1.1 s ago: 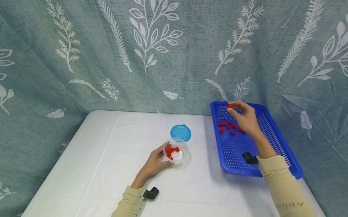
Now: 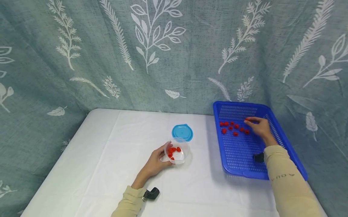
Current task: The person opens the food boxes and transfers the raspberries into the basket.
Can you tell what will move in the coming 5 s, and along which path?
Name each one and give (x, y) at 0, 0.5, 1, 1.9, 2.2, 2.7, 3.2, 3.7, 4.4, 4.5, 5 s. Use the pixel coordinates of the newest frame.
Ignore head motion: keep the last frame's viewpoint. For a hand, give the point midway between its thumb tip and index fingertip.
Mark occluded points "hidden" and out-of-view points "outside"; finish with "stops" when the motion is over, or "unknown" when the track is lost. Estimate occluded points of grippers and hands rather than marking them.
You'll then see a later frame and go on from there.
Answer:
red raspberry: (246, 120) (244, 123) (242, 123) (238, 123) stops
right hand: (247, 120) (244, 123) (244, 122) (229, 100) (201, 121) (182, 148) (181, 149) (181, 150) (182, 154) stops

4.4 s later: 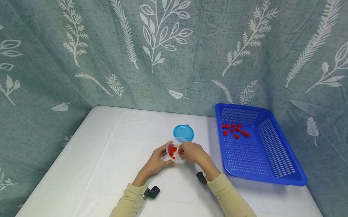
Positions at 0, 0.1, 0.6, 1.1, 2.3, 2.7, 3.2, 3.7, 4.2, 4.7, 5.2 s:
red raspberry: (181, 153) (181, 154) hidden hidden (191, 143) (214, 126) (236, 110) (242, 109) (245, 117) (246, 124) (244, 126)
right hand: (184, 154) (184, 155) (184, 156) (183, 156) (191, 143) (214, 125) (235, 110) (241, 109) (244, 118) (246, 124) (245, 126)

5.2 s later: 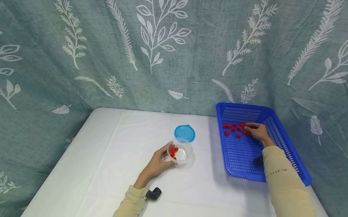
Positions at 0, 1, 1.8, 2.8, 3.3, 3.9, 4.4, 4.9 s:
right hand: (247, 125) (246, 112) (210, 130) (181, 153) stops

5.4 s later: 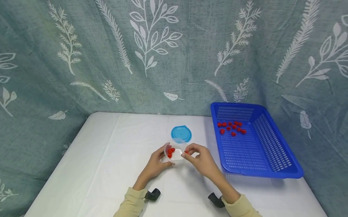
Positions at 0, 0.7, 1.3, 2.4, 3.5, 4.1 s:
red raspberry: (186, 153) (221, 129) (244, 110) (244, 121) (244, 126) (241, 127)
right hand: (187, 152) (221, 128) (244, 110) (245, 121) (245, 126) (237, 107)

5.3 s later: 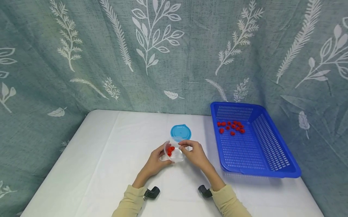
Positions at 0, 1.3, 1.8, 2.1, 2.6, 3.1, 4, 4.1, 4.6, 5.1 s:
red raspberry: (172, 148) (173, 156) (174, 157) (174, 157) (175, 157) (177, 154) (180, 149) (181, 147) (187, 142) (212, 126)
right hand: (183, 145) (178, 152) (179, 155) (179, 155) (179, 157) (179, 155) (182, 149) (182, 147) (189, 141) (214, 127)

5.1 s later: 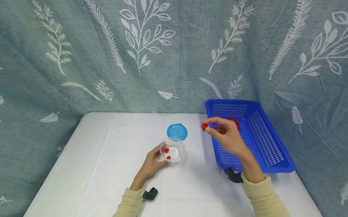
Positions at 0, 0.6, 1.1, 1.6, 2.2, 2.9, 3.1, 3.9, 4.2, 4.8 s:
red raspberry: (205, 127) (228, 108) (225, 123) (222, 131) stops
right hand: (207, 127) (229, 107) (226, 123) (224, 130) (224, 126) (206, 125) (194, 137) (174, 150) (173, 152) (174, 154)

